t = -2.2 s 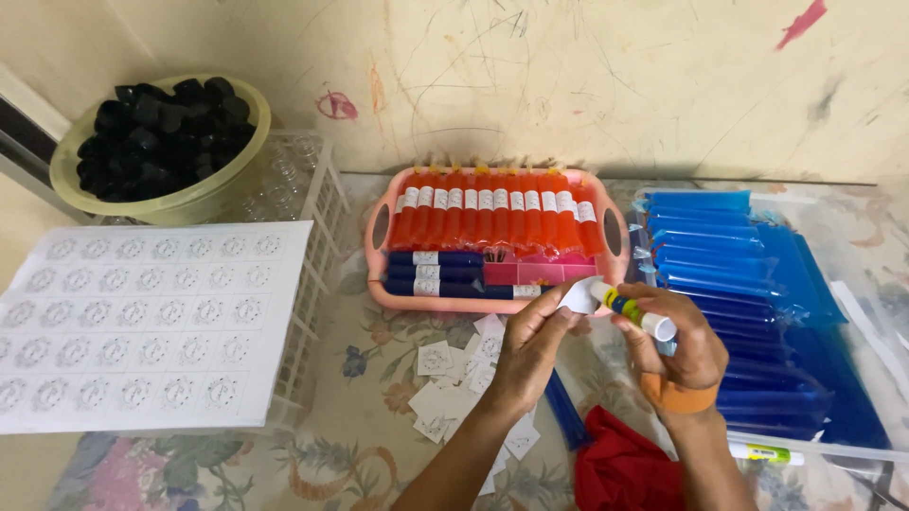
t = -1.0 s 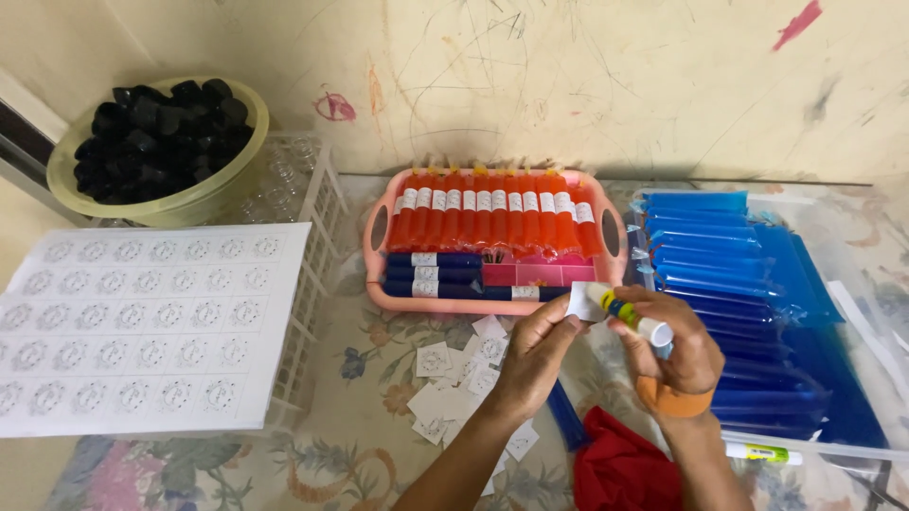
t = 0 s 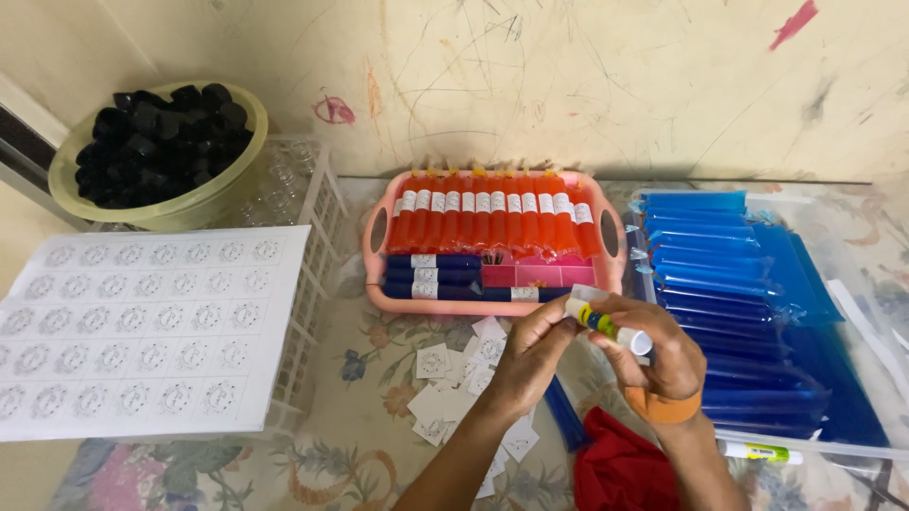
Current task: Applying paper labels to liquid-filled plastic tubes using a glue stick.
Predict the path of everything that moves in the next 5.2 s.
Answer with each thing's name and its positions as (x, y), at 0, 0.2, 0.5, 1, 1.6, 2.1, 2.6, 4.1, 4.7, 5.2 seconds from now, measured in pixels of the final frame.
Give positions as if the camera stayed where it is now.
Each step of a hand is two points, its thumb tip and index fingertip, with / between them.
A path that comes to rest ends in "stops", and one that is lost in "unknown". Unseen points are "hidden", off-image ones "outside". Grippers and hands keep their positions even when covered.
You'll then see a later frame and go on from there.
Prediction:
glue stick with yellow-green label: (608, 326) (622, 315) (599, 327) (611, 318) (623, 311) (613, 317) (626, 313) (601, 353) (585, 376) (585, 376)
small white paper label: (587, 299) (588, 311) (580, 291) (570, 292) (572, 298) (584, 308) (580, 305) (547, 283) (570, 306) (591, 333)
left hand: (578, 317)/(605, 308) (582, 321)/(608, 316) (550, 309)/(591, 298) (557, 301)/(558, 319) (559, 302)/(580, 305) (574, 313)/(588, 330) (572, 307)/(589, 290) (527, 292)/(535, 290) (551, 302)/(560, 261) (586, 324)/(606, 290)
right hand: (596, 338)/(619, 321) (607, 329)/(635, 315) (586, 338)/(603, 321) (601, 326)/(621, 311) (611, 320)/(640, 307) (601, 327)/(624, 314) (609, 316)/(635, 305) (580, 349)/(594, 332) (594, 321)/(596, 314) (604, 337)/(590, 323)

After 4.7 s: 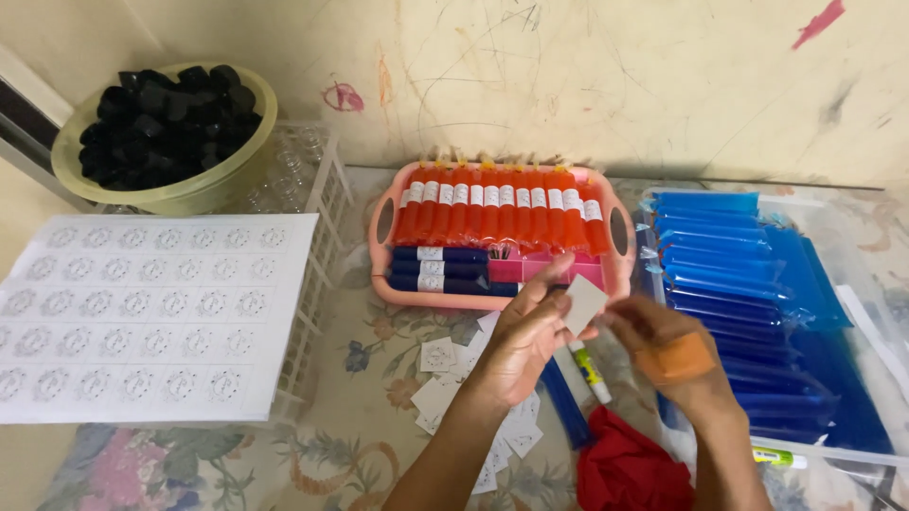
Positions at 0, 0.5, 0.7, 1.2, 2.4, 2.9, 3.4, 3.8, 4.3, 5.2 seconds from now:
small white paper label: (582, 304) (602, 331) (600, 320) (681, 307) (685, 301) (598, 333) (591, 330) stops
blue liquid-filled plastic tube: (561, 396) (561, 396) (561, 396) (562, 387) (564, 332) (578, 317) (594, 323) stops
left hand: (563, 300)/(572, 258) (599, 323)/(618, 289) (587, 313)/(615, 290) (558, 350)/(520, 358) (558, 310)/(579, 314) (564, 301)/(585, 285) (571, 310)/(593, 282) (576, 317)/(593, 284) stops
right hand: (602, 319)/(604, 312) (615, 336)/(601, 322) (619, 336)/(618, 323) (703, 320)/(709, 304) (705, 313)/(711, 305) (613, 338)/(617, 330) (610, 337)/(611, 325) (606, 331)/(609, 321) (605, 331)/(608, 320) (594, 328)/(608, 312)

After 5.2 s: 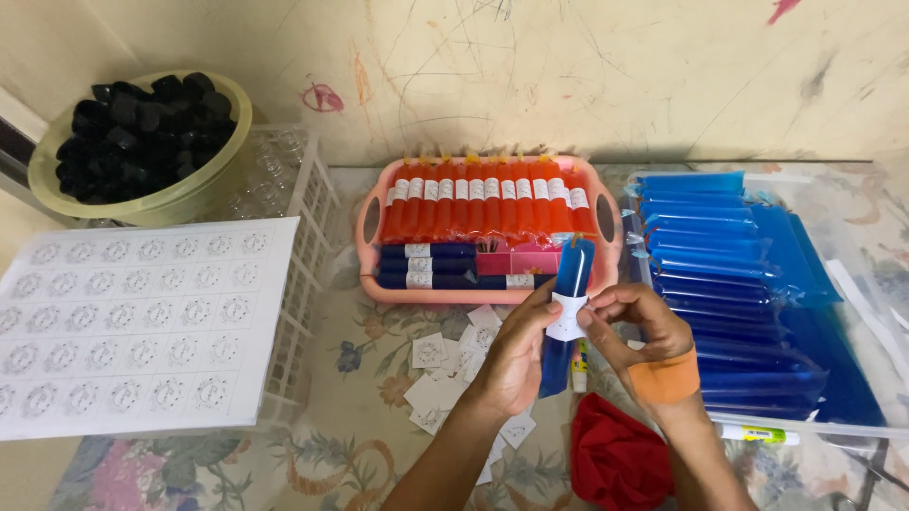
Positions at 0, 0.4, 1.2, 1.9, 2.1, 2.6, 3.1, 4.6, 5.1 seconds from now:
small white paper label: (567, 318) (562, 316) (537, 300) (536, 300) (548, 303) (554, 302) (553, 305) (537, 300) (519, 293)
blue liquid-filled plastic tube: (565, 318) (562, 316) (537, 304) (536, 303) (548, 304) (552, 303) (550, 306) (535, 302) (520, 294)
left hand: (559, 309)/(577, 272) (558, 309)/(575, 274) (523, 287)/(551, 259) (526, 289)/(547, 279) (540, 297)/(549, 268) (535, 297)/(545, 254) (537, 297)/(542, 265) (521, 284)/(530, 275) (492, 274)/(519, 246)
right hand: (576, 318)/(589, 302) (572, 316)/(583, 296) (569, 318)/(552, 299) (569, 323)/(568, 299) (554, 321)/(566, 287) (548, 316)/(565, 288) (546, 322)/(562, 295) (536, 329)/(548, 308) (527, 356)/(543, 313)

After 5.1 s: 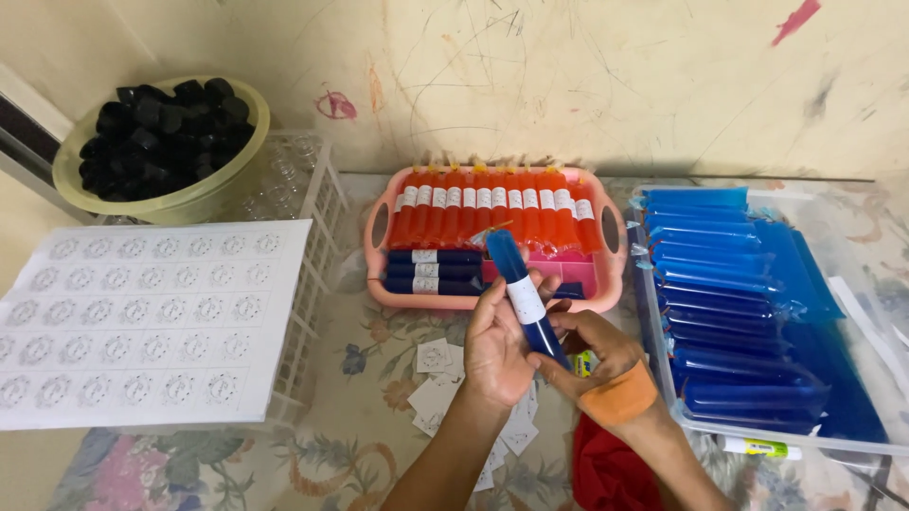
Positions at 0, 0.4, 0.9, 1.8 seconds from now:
small white paper label: (525, 299) (526, 302) (533, 289) (531, 266)
blue liquid-filled plastic tube: (527, 301) (528, 302) (533, 291) (532, 267)
left hand: (500, 281)/(527, 254) (501, 282)/(531, 257) (500, 278)/(527, 247) (394, 254)/(399, 224)
right hand: (532, 362)/(549, 321) (532, 365)/(548, 325) (550, 340)/(548, 309) (561, 280)/(553, 271)

